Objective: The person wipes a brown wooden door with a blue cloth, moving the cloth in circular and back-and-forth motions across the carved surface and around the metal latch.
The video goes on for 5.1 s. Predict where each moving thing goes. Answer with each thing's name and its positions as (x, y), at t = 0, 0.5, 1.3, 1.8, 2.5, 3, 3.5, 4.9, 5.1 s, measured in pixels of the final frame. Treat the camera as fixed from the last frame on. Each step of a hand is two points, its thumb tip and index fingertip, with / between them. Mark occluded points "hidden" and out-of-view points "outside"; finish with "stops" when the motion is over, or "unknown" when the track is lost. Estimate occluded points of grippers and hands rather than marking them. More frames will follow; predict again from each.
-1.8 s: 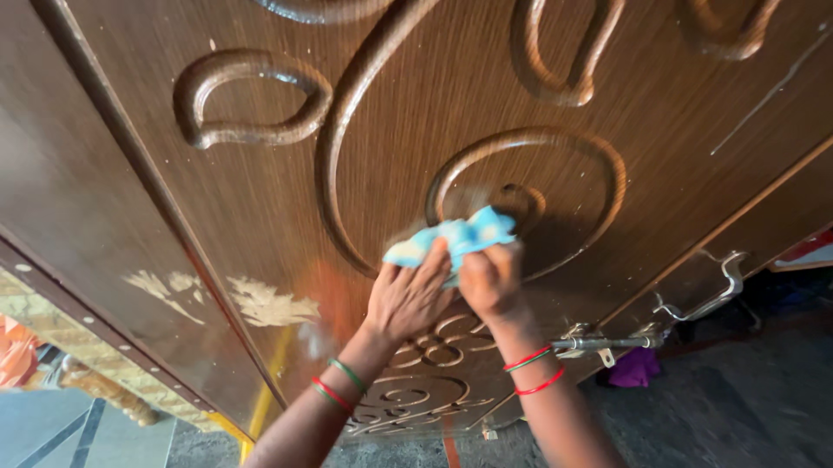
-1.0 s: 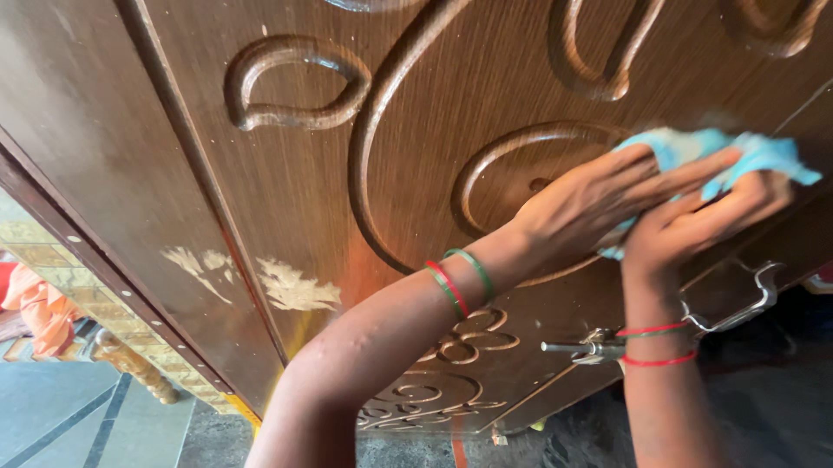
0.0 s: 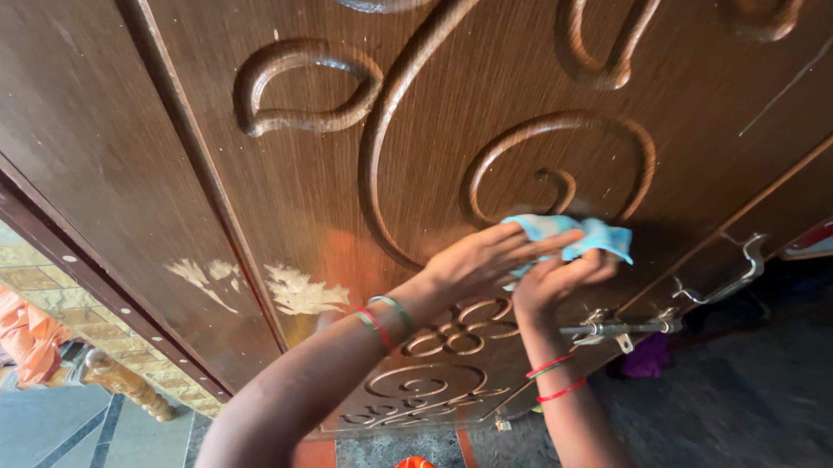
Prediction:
blue and white cloth: (570, 235) (386, 146) (393, 283) (491, 300) (508, 290) (447, 262) (579, 212) (594, 184) (571, 228)
left hand: (514, 268)/(572, 243) (367, 200)/(376, 128) (394, 306)/(369, 279) (486, 331)/(464, 302) (478, 314)/(486, 285) (449, 291)/(421, 260) (540, 259)/(554, 215) (554, 245)/(563, 203) (531, 273)/(542, 236)
right hand: (564, 249)/(592, 233) (391, 184)/(419, 139) (390, 299)/(392, 280) (504, 312)/(503, 299) (498, 307)/(520, 279) (437, 299)/(452, 258) (549, 244)/(600, 200) (571, 224)/(617, 168) (543, 259)/(588, 219)

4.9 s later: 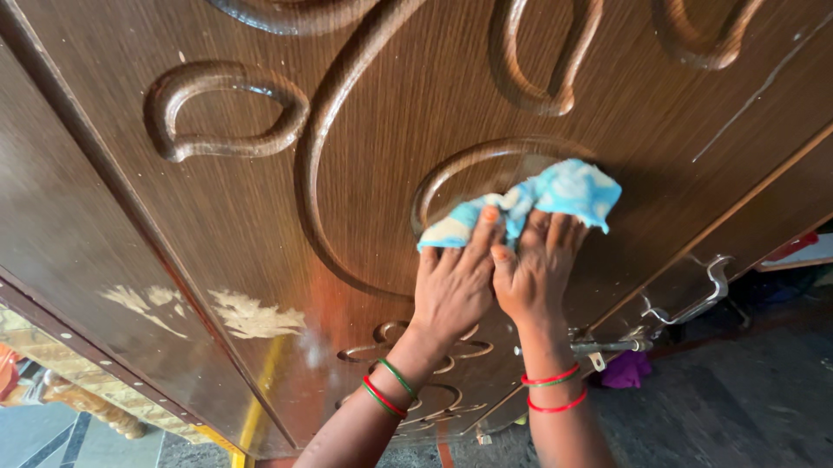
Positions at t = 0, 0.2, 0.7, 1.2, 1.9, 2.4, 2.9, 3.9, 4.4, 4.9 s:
blue and white cloth: (523, 203) (509, 247) (388, 241) (504, 111) (667, 211) (549, 307) (559, 303) (668, 244) (502, 272) (325, 193)
left hand: (491, 264)/(497, 222) (473, 293)/(482, 255) (392, 286)/(374, 240) (488, 186)/(469, 122) (617, 254)/(663, 207) (514, 332)/(532, 315) (510, 330)/(544, 303) (600, 295)/(639, 260) (457, 312)/(469, 285) (321, 239)/(288, 192)
right hand: (494, 245)/(545, 186) (476, 280)/(525, 237) (358, 312)/(377, 240) (480, 196)/(519, 112) (639, 256)/(682, 211) (505, 316)/(552, 307) (539, 315)/(560, 297) (642, 266)/(684, 232) (466, 294)/(507, 254) (300, 247)/(316, 190)

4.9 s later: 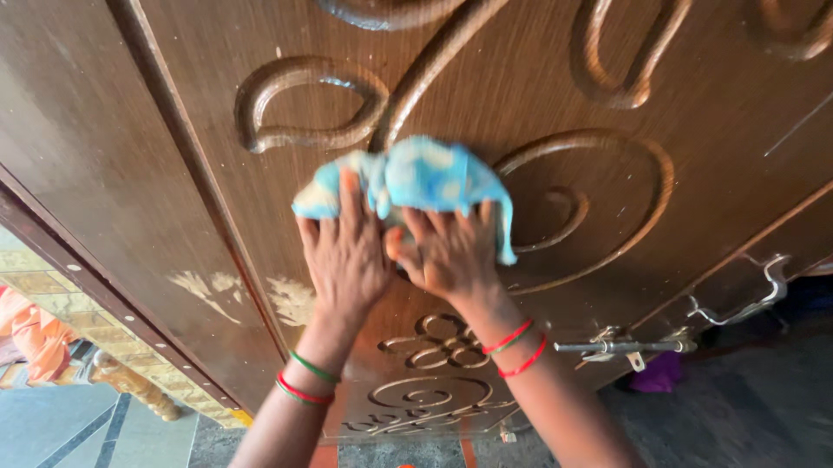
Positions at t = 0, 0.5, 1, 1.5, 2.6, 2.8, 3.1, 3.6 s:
blue and white cloth: (404, 182) (336, 229) (400, 308) (448, 311) (397, 293) (402, 323) (405, 304) (521, 310)
left hand: (393, 226)/(365, 180) (338, 258)/(304, 223) (417, 327)/(395, 294) (435, 328)/(435, 306) (403, 331)/(395, 295) (397, 347)/(397, 317) (410, 337)/(404, 303) (507, 345)/(512, 313)
right hand: (385, 232)/(398, 179) (307, 278)/(324, 230) (392, 341)/(398, 311) (431, 349)/(447, 309) (384, 338)/(397, 300) (386, 357)/(395, 322) (393, 348)/(405, 314) (519, 332)/(530, 304)

